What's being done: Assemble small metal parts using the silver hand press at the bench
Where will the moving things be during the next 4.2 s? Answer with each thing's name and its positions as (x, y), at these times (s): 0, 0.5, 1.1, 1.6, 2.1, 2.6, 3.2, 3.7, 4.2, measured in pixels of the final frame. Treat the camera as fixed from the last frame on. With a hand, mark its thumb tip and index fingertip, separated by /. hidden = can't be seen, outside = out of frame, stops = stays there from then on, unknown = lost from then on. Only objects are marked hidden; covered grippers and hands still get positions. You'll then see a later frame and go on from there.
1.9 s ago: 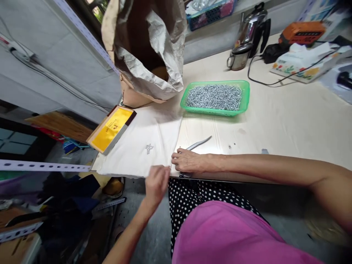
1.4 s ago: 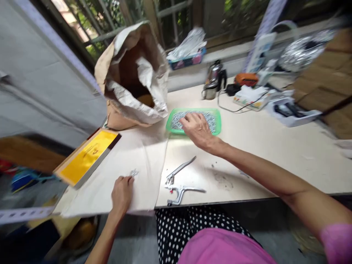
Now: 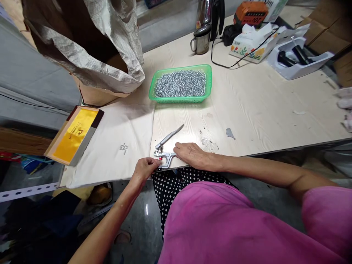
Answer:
silver hand press: (167, 153) (168, 153) (170, 152) (178, 146) (168, 141) (161, 150) (160, 153) (163, 148) (165, 148)
left hand: (164, 161)/(160, 165) (162, 162)/(160, 166) (170, 156)/(169, 148) (180, 149)/(180, 140) (179, 148)/(177, 138) (192, 163)/(189, 149) (122, 154)/(125, 155) (136, 153)/(137, 155) (161, 155)/(157, 161)
right hand: (181, 154)/(179, 157) (178, 159)/(167, 136) (178, 155)/(167, 140) (182, 149)/(183, 142) (179, 143)/(179, 134) (165, 140)/(164, 140) (144, 129)/(144, 131) (172, 157)/(174, 150) (185, 151)/(180, 154)

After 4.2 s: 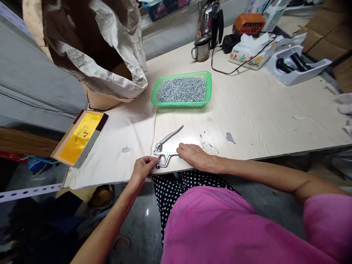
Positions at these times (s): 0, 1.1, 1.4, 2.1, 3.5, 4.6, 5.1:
silver hand press: (166, 152) (166, 155) (168, 154) (175, 149) (159, 166) stops
left hand: (162, 158)/(158, 164) (164, 164)/(158, 169) (168, 160)/(166, 153) (177, 152)/(176, 149) (137, 157)/(135, 153) (132, 153)/(135, 153) (146, 164)/(150, 161)
right hand: (186, 154)/(181, 158) (177, 158)/(169, 140) (176, 158)/(167, 143) (180, 149)/(181, 151) unknown

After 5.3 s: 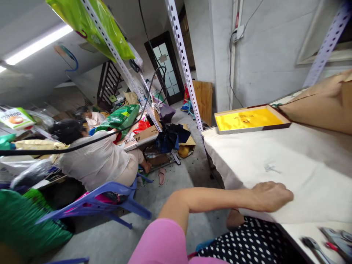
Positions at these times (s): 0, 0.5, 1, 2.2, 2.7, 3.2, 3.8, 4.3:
silver hand press: (334, 244) outside outside outside outside outside outside outside
left hand: (286, 201)/(288, 206) (320, 217)/(312, 213) (346, 244)/(330, 238) outside/(322, 241) (340, 238)/(324, 232) outside outside outside

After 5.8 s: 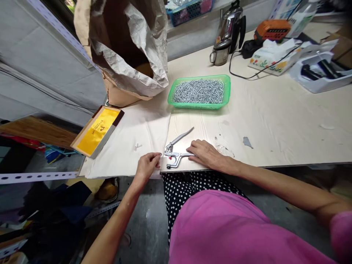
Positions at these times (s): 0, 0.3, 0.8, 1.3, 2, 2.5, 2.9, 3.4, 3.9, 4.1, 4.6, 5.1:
silver hand press: (177, 153) (176, 152) (175, 153) (174, 154) (173, 155) (180, 153) (185, 150) (185, 149) (171, 151) (171, 151) (172, 155) (172, 155)
small metal pin: (162, 155) (168, 157) (171, 158) (171, 161) (171, 163) hidden hidden hidden hidden hidden hidden hidden
left hand: (160, 155)/(160, 155) (172, 158)/(167, 161) (175, 158)/(168, 163) (174, 163)/(169, 166) (175, 163)/(169, 167) (186, 157)/(187, 145) (191, 156)/(191, 142) (190, 151)/(188, 146) (201, 166)/(201, 154) (203, 168)/(201, 156) (142, 150)/(144, 147) (140, 145)/(143, 147)
right hand: (189, 158)/(190, 155) (189, 156)/(190, 155) (188, 155)/(189, 154) (187, 160)/(182, 140) (188, 157)/(179, 141) (188, 156)/(180, 140) (196, 156)/(195, 146) (193, 149)/(194, 148) (191, 128)/(190, 129) (175, 143)/(174, 144) (156, 145)/(157, 146) (186, 137)/(187, 136)

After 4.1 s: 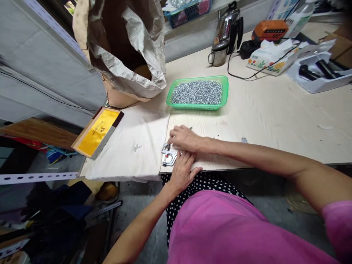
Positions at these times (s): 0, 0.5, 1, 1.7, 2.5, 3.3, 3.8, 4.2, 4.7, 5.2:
silver hand press: (170, 152) (171, 156) (171, 156) (174, 151) (174, 153) (180, 152) (185, 148) (179, 146) (172, 151) (169, 153)
left hand: (200, 168)/(199, 157) (140, 150)/(143, 148) (139, 146)/(142, 148) (172, 156)/(165, 163) (175, 164)/(169, 167) (183, 156)/(183, 144) (188, 150)/(187, 147) (188, 152)/(188, 142) (200, 165)/(198, 152) (190, 161)/(189, 151)
right hand: (173, 144)/(172, 144) (154, 146)/(155, 147) (184, 138)/(185, 137) (191, 152)/(192, 154) (188, 160)/(180, 139) (188, 156)/(186, 145) (190, 148)/(192, 149) (190, 148)/(190, 138) (177, 140)/(175, 140) (155, 141)/(153, 143)

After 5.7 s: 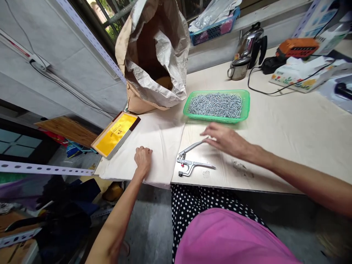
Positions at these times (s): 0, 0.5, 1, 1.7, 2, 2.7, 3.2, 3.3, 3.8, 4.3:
silver hand press: (189, 161) (191, 160) (191, 160) (192, 160) (191, 161) (190, 161) (202, 158) (203, 158) (200, 156) (190, 161)
small metal pin: hidden (179, 161) (183, 165) (184, 167) (184, 168) hidden hidden hidden hidden hidden
left hand: (150, 150)/(151, 152) (177, 160)/(176, 164) (184, 165)/(180, 170) (188, 171)/(182, 172) (189, 171)/(182, 173) (185, 167)/(183, 169) (202, 164)/(202, 152) (203, 164)/(202, 156) (205, 166)/(204, 154) (218, 180)/(217, 166)
right hand: (204, 138)/(201, 136) (204, 166)/(204, 166) (204, 165)/(205, 167) (206, 164)/(204, 167) (202, 170)/(199, 152) (202, 163)/(196, 152) (207, 165)/(206, 153) (207, 163)/(208, 158) (206, 159)/(206, 153) (196, 149)/(193, 148)

